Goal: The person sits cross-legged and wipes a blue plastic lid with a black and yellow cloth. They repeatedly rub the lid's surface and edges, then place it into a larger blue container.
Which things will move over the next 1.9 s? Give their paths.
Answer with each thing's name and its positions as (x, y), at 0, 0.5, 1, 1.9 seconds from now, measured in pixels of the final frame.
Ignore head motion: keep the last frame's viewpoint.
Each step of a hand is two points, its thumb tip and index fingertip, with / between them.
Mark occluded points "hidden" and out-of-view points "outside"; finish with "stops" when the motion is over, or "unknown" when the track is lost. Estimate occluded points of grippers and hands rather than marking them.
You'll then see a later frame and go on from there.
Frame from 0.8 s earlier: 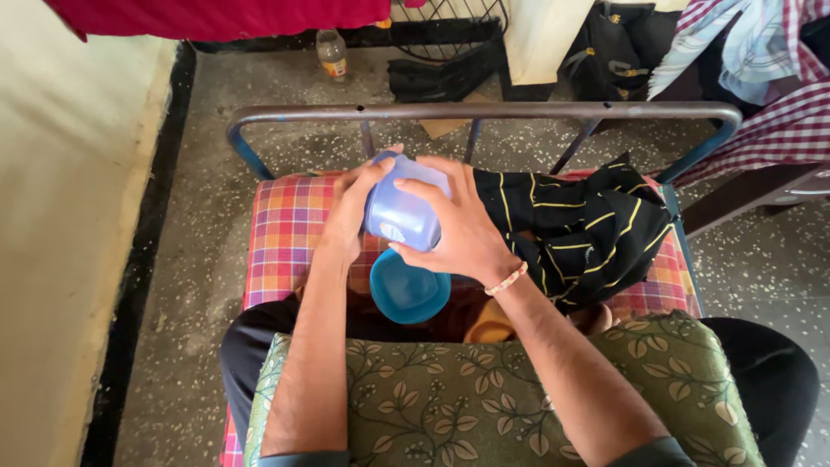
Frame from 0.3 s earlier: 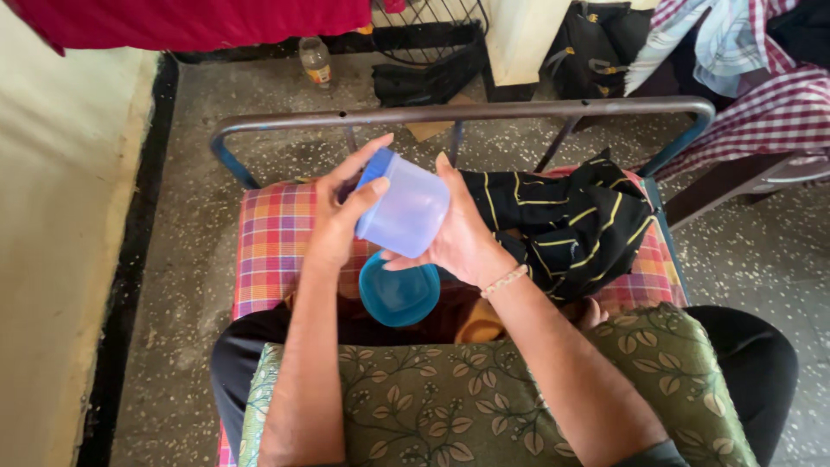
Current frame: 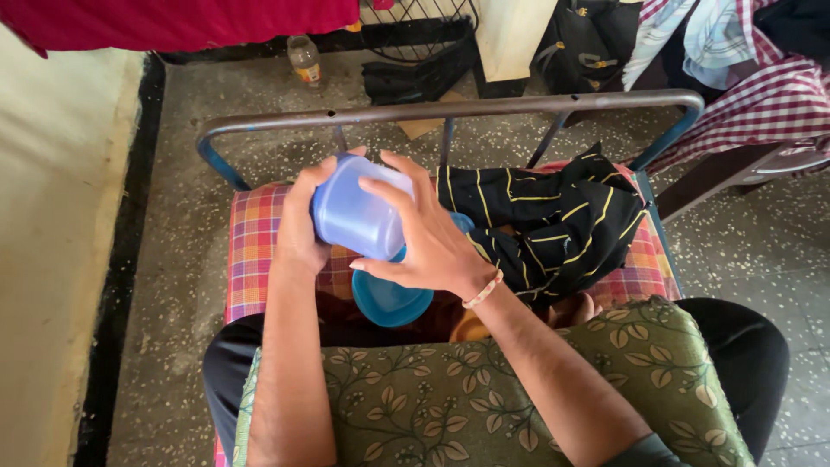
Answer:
translucent lavender plastic container with blue lid: (362, 208) (382, 204) (388, 216) (404, 206)
left hand: (325, 164)/(357, 150) (358, 186)/(364, 144) (356, 168)/(374, 169) (372, 172)/(388, 151)
right hand: (364, 263)/(380, 178) (410, 185)/(395, 182) (379, 259)/(391, 181) (397, 223)/(422, 165)

